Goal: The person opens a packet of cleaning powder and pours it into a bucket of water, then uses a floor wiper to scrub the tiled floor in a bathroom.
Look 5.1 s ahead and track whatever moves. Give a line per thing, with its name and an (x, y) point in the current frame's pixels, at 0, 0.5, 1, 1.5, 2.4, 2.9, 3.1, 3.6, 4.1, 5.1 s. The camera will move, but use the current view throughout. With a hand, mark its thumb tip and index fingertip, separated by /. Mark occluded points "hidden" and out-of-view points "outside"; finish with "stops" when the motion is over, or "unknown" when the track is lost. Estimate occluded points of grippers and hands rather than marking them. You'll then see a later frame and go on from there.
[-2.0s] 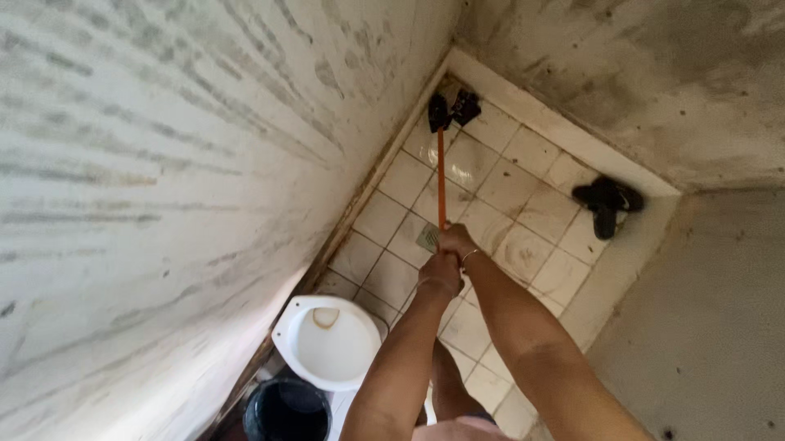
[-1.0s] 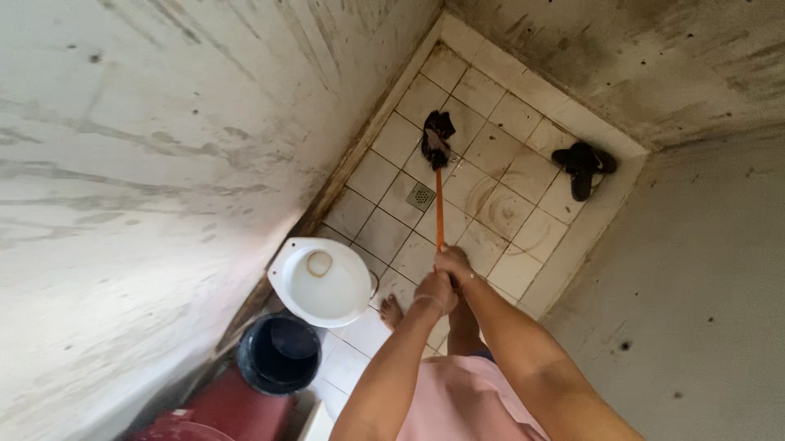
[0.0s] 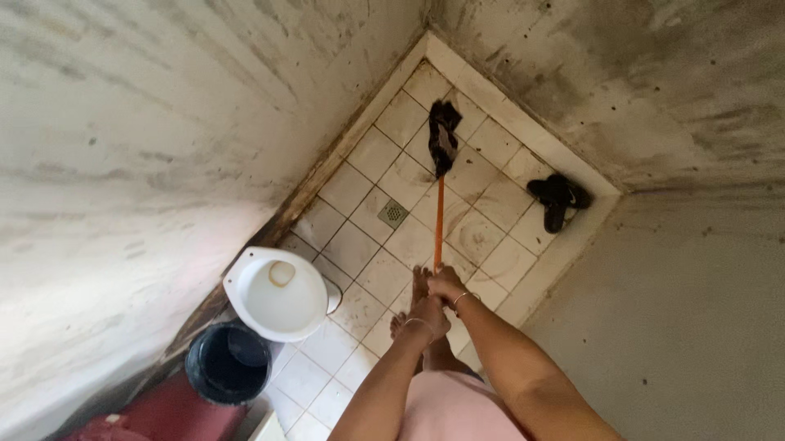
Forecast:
orange-handled mop with dark rag head: (440, 211) (441, 258) (473, 168) (486, 145) (451, 297) (414, 261) (424, 245) (403, 227) (376, 228) (409, 176)
left hand: (436, 318)/(444, 307) (445, 366)/(434, 351) (474, 258)/(472, 249) (499, 237)/(498, 227) (458, 350)/(461, 304) (462, 267)/(461, 253) (476, 252)/(470, 235) (458, 239)/(454, 216) (437, 223)/(416, 219) (476, 148)/(456, 150)
right hand: (432, 279)/(434, 269) (434, 314)/(433, 316) (460, 226)/(461, 218) (476, 209)/(477, 201) (495, 362)/(497, 352) (506, 314)/(498, 308) (521, 277)/(523, 280) (481, 240)/(471, 231) (443, 244)/(433, 236) (484, 151)/(482, 161)

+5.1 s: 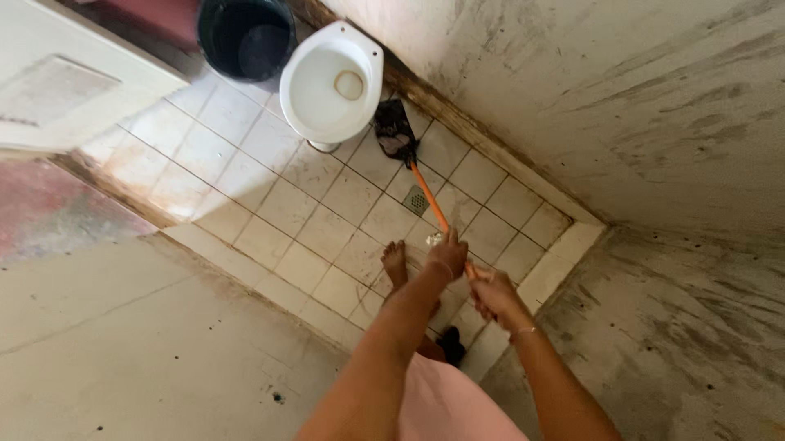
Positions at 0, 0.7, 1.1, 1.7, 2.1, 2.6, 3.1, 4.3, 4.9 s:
orange-handled mop with dark rag head: (433, 205) (415, 168) (455, 219) (483, 225) (417, 193) (424, 193) (465, 177) (411, 192) (427, 200)
left hand: (461, 266)/(457, 247) (441, 217)/(439, 201) (504, 282)/(495, 263) (536, 268)/(522, 251) (480, 228)/(465, 218) (491, 219)/(474, 209) (539, 188)/(517, 182) (501, 197)/(482, 186) (508, 194)/(487, 188)
right hand: (469, 279)/(458, 277) (446, 221)/(440, 225) (516, 294)/(506, 291) (552, 285)/(558, 298) (481, 242)/(493, 253) (499, 218)/(503, 225) (561, 192)/(563, 194) (505, 200)/(513, 207) (523, 205)/(516, 206)

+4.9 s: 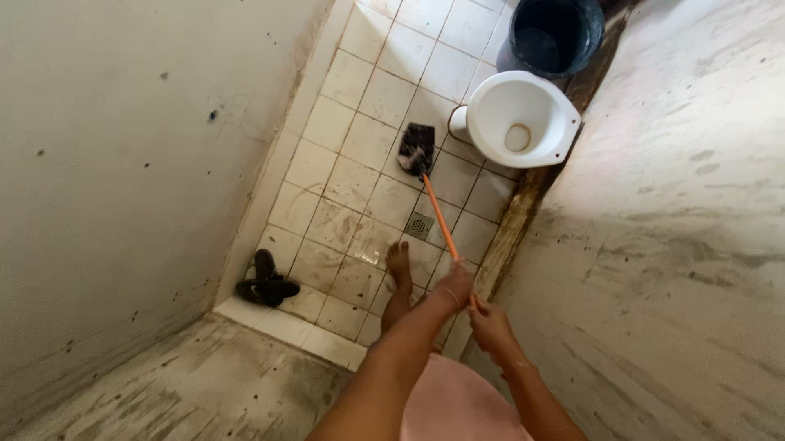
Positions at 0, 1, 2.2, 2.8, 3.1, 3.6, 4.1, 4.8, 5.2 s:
orange-handled mop with dark rag head: (442, 220) (410, 183) (409, 144) (378, 88) (393, 138) (400, 169) (382, 122) (364, 113) (374, 101)
left hand: (464, 298)/(463, 277) (453, 259)/(451, 237) (458, 219)/(457, 206) (418, 149)/(415, 135) (435, 203)/(434, 184) (447, 225)/(442, 211) (424, 191)/(426, 170) (397, 159)/(400, 167) (399, 151)/(403, 156)
right hand: (470, 306)/(465, 301) (463, 260)/(456, 260) (455, 203)/(454, 204) (415, 135)/(410, 140) (436, 192)/(434, 199) (447, 230)/(446, 224) (426, 175)/(424, 174) (389, 162)/(386, 170) (396, 150)/(389, 153)

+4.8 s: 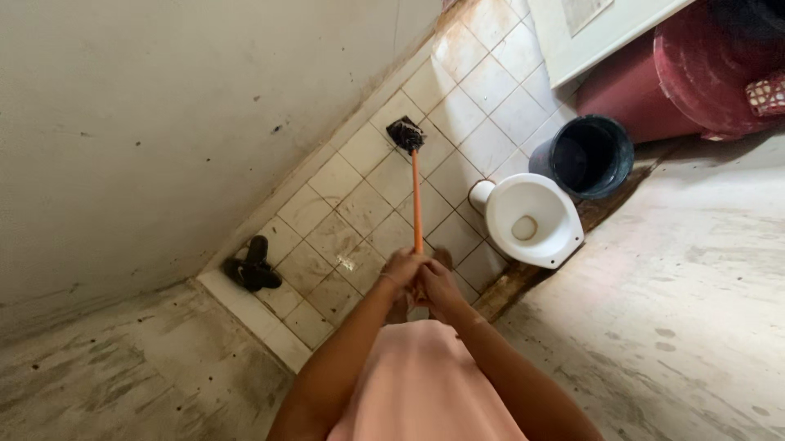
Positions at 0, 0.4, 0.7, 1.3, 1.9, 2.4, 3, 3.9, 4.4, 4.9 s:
orange-handled mop with dark rag head: (417, 202) (426, 187) (442, 149) (407, 211) (359, 253) (390, 197) (372, 214) (352, 235) (359, 206) (305, 285)
left hand: (428, 254)/(425, 258) (430, 242)/(430, 244) (441, 198)/(445, 212) (402, 277)/(411, 277) (356, 316)/(363, 311) (388, 267)/(383, 266) (374, 304)/(366, 301) (356, 312)/(350, 309) (359, 298)/(354, 296) (321, 372)/(319, 366)
right hand: (425, 263)/(418, 268) (429, 242)/(420, 240) (442, 203)/(436, 205) (407, 277)/(398, 278) (366, 311)/(361, 322) (378, 253)/(376, 255) (364, 277)/(361, 284) (343, 284)/(345, 290) (339, 280)/(340, 278) (300, 367)/(300, 357)

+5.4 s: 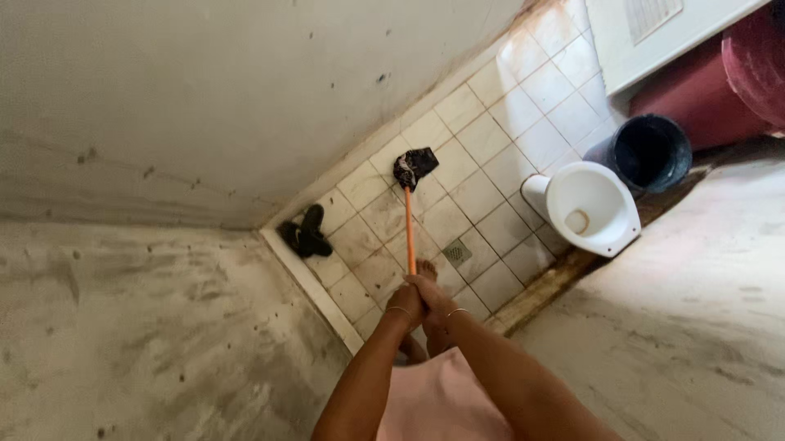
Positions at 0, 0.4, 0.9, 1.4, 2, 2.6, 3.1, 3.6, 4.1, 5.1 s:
orange-handled mop with dark rag head: (410, 229) (425, 205) (443, 193) (448, 154) (456, 213) (469, 193) (507, 145) (522, 210) (627, 228) (767, 155)
left hand: (426, 303)/(418, 301) (440, 275)/(435, 278) (449, 270)/(438, 268) (449, 222)/(441, 214) (444, 280)/(447, 269) (463, 246)/(460, 252) (496, 193)/(504, 194) (501, 292)/(514, 274) (605, 309)/(617, 299) (748, 176)/(767, 156)
right hand: (405, 272)/(403, 280) (420, 250)/(421, 253) (433, 242)/(434, 242) (439, 190)/(436, 198) (443, 263)/(437, 267) (464, 242)/(454, 243) (509, 194)/(497, 204) (519, 293)/(517, 285) (625, 330)/(625, 313) (779, 174)/(765, 175)

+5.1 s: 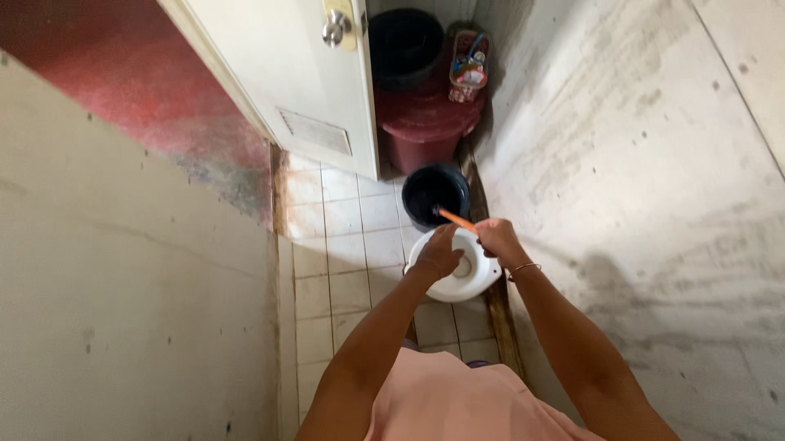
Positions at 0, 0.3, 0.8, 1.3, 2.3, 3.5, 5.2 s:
orange-handled mop with dark rag head: (456, 219) (447, 214) (452, 125) (437, 168) (437, 169) (433, 105) (304, 236)
left hand: (462, 253)/(456, 224) (440, 236)/(434, 216) (457, 176)/(438, 140) (431, 174)/(415, 150) (432, 178)/(420, 163) (438, 119)/(437, 123) (388, 168)/(391, 161)
right hand: (476, 227)/(472, 231) (462, 228)/(459, 229) (475, 67)/(467, 88) (444, 146)/(454, 146) (439, 145)/(454, 152) (446, 22)/(454, 21) (392, 169)/(383, 152)

